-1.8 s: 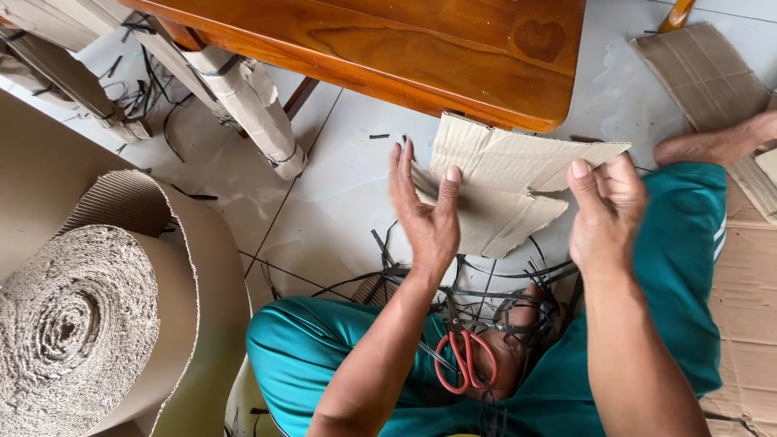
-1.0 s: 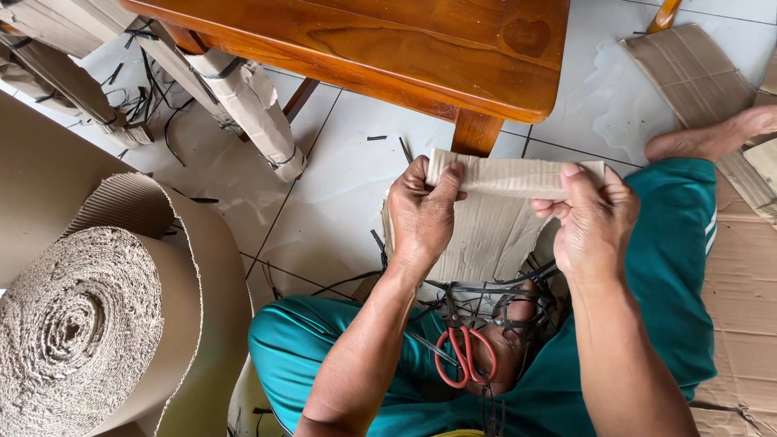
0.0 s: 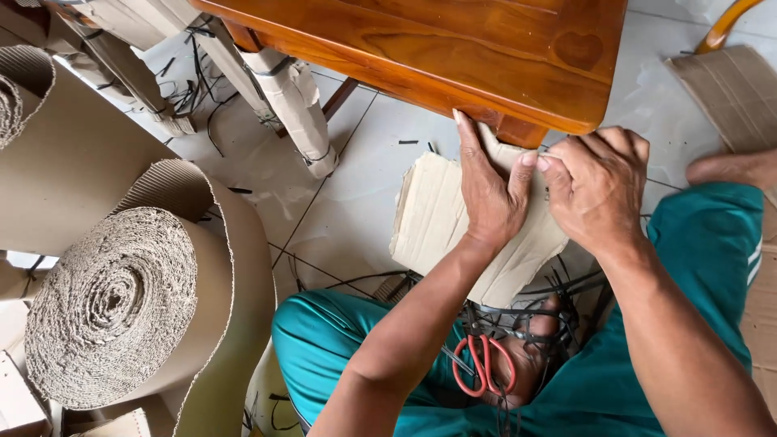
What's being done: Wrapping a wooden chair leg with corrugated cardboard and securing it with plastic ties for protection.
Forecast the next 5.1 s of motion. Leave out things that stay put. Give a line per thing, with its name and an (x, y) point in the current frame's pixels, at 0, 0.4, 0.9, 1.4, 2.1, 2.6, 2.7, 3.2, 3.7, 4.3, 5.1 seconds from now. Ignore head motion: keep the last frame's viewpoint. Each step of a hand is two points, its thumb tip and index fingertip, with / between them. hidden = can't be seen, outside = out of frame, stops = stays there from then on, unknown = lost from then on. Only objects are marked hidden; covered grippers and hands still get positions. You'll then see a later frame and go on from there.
torn cardboard sheet: (452, 218) (448, 220) (484, 195) (487, 192) (486, 189) (483, 187) (487, 185) (500, 174) (477, 179) (494, 154) (496, 159)
left hand: (532, 154)/(460, 114) (518, 161)/(461, 126) (518, 245)/(445, 203) (489, 249)/(422, 216) (448, 265)/(451, 260) (466, 228)/(422, 215) (485, 224)/(431, 200) (502, 217)/(472, 193) (496, 209)/(458, 193) (547, 133)/(455, 105) (542, 144)/(482, 108)
right hand: (542, 156)/(553, 164) (539, 156)/(552, 158) (533, 145)/(550, 157) (558, 125)/(571, 130) (558, 130)/(570, 128) (529, 150)/(545, 160) (530, 151)/(545, 160) (549, 160)/(598, 130) (447, 188)/(489, 169) (511, 180)/(508, 142) (513, 207)/(551, 159)

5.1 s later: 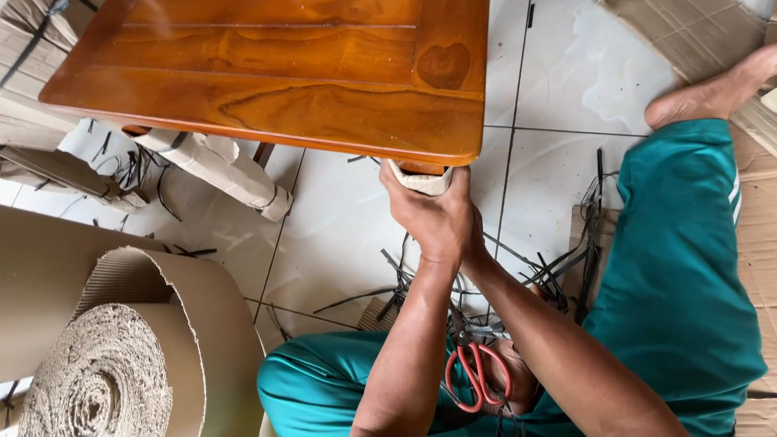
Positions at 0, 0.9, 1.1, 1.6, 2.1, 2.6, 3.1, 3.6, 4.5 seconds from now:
torn cardboard sheet: (425, 185) (413, 196) (413, 251) (464, 237) (485, 243) (531, 247) (513, 263) (420, 246) (368, 258)
long black plastic tie: hidden hidden hidden (504, 241) (530, 231) (691, 206) (642, 211) (473, 264) (506, 282)
left hand: (465, 159)/(387, 141) (450, 217)/(421, 148) (449, 197)/(424, 147) (458, 180)/(431, 155) (459, 180)/(438, 153) (449, 179)/(433, 162) (464, 179)/(434, 153) (386, 169)/(398, 136) (358, 164)/(379, 173)
right hand: (460, 227)/(488, 163) (398, 193)/(414, 151) (399, 204)/(403, 161) (502, 193)/(488, 160) (579, 203)/(575, 203) outside (732, 124)/(740, 122) (458, 122)/(450, 135) (390, 209)/(445, 168)

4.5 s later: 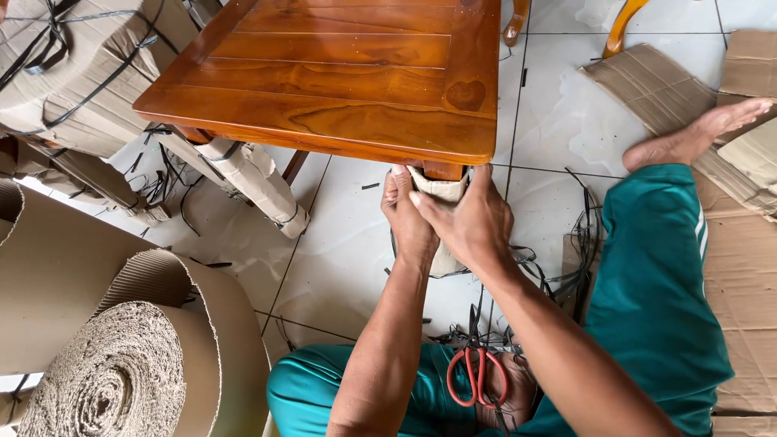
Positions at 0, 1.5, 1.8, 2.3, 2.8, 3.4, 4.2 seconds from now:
torn cardboard sheet: (444, 194) (453, 223) stops
long black plastic tie: (520, 255) (454, 262) (455, 248) (452, 223) (452, 226) (452, 215) (449, 219)
left hand: (395, 166)/(412, 174) (434, 207)/(448, 233) (434, 214)/(446, 233) (455, 234)/(454, 242) (436, 205)/(447, 219) (440, 211)/(447, 223) (453, 214)/(440, 220)
right hand: (423, 201)/(467, 172) (453, 274)/(447, 269) (451, 219)/(446, 219) (446, 212)/(441, 219) (459, 236)/(452, 247) (474, 219)/(455, 210) (466, 196)/(454, 209)

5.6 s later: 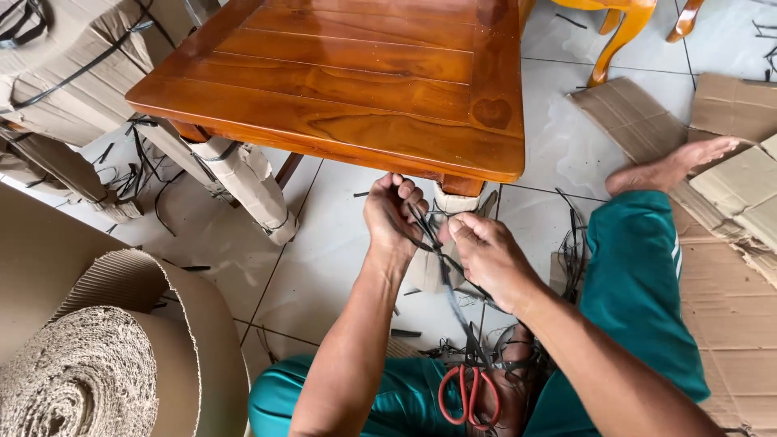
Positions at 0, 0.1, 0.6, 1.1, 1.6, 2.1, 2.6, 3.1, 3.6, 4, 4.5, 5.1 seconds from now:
long black plastic tie: (435, 243) (427, 233) (403, 215) (421, 219) (421, 227) (436, 216) (440, 231) (437, 223) (435, 228) (436, 221) stops
left hand: (389, 174)/(393, 183) (400, 170)/(398, 180) (393, 158)/(398, 163) (399, 159)/(410, 161) (379, 170)/(375, 191) (421, 221)/(399, 213) (433, 226)/(440, 215) (423, 220)/(439, 227) (427, 218)/(431, 225) stops
right hand: (455, 220)/(443, 234) (443, 226)/(434, 238) (422, 232)/(417, 247) (431, 209)/(431, 235) (503, 203)/(490, 225) (505, 213)/(486, 233) (453, 258)/(451, 269) (463, 230)/(450, 221) (453, 231)/(437, 218) (451, 234)/(435, 216) (456, 231)/(442, 211) (445, 223)/(442, 220)

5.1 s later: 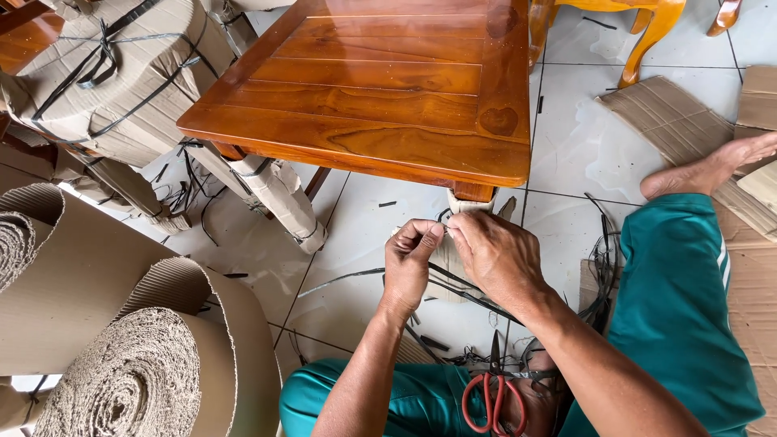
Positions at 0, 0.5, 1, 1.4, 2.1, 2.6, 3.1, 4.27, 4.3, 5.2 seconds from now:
long black plastic tie: (444, 226) (448, 223) (445, 224) (458, 215) (460, 255) (448, 224) (433, 217) (419, 220) (418, 220) (411, 280)
red-handled scissors: (494, 390) (494, 390) (494, 390) (494, 390) (494, 390) (484, 376) (544, 363) (463, 279) (462, 277) (474, 299)
left hand: (441, 227)/(444, 232) (444, 222)/(450, 223) (428, 197)/(438, 208) (434, 180)/(435, 170) (443, 203)/(434, 187) (450, 230)/(459, 232) (427, 233)/(433, 239) (410, 192)/(412, 198) (410, 194)/(412, 199) (391, 238)/(389, 245)
right hand: (456, 228)/(453, 226) (455, 246)/(459, 222) (468, 259)/(451, 264) (493, 273)/(471, 257) (484, 316)/(472, 290) (483, 395)/(488, 360) (543, 380)/(523, 336) (443, 276)/(444, 268) (442, 273)/(442, 266) (453, 293)/(459, 295)

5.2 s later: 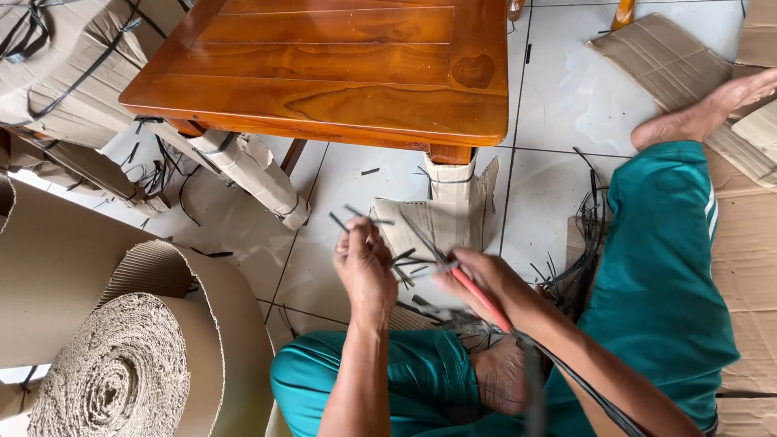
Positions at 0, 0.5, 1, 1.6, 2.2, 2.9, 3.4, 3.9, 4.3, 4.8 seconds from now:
torn cardboard sheet: (449, 209) (449, 209) (451, 193) (457, 206) (458, 203) (457, 207) (456, 203) (453, 207) (456, 226) (450, 214)
long black plastic tie: (395, 257) (382, 274) stops
red-handled scissors: (459, 273) (499, 374) stops
left hand: (365, 216)/(363, 223) (456, 266)/(407, 239) (477, 206)/(449, 195) (475, 236)/(453, 203) (481, 236)/(454, 205) (437, 204)/(438, 191) (428, 207)/(431, 192) (435, 215)/(432, 195) (441, 219)/(433, 205) (414, 204)/(416, 189)
right hand: (435, 270)/(442, 271) (487, 333)/(488, 305) (449, 238)/(468, 187) (440, 223)/(459, 185) (451, 237)/(472, 195) (477, 207)/(469, 187) (473, 208)/(477, 193) (487, 197)/(470, 190) (514, 192)/(509, 186) (598, 220)/(601, 222)

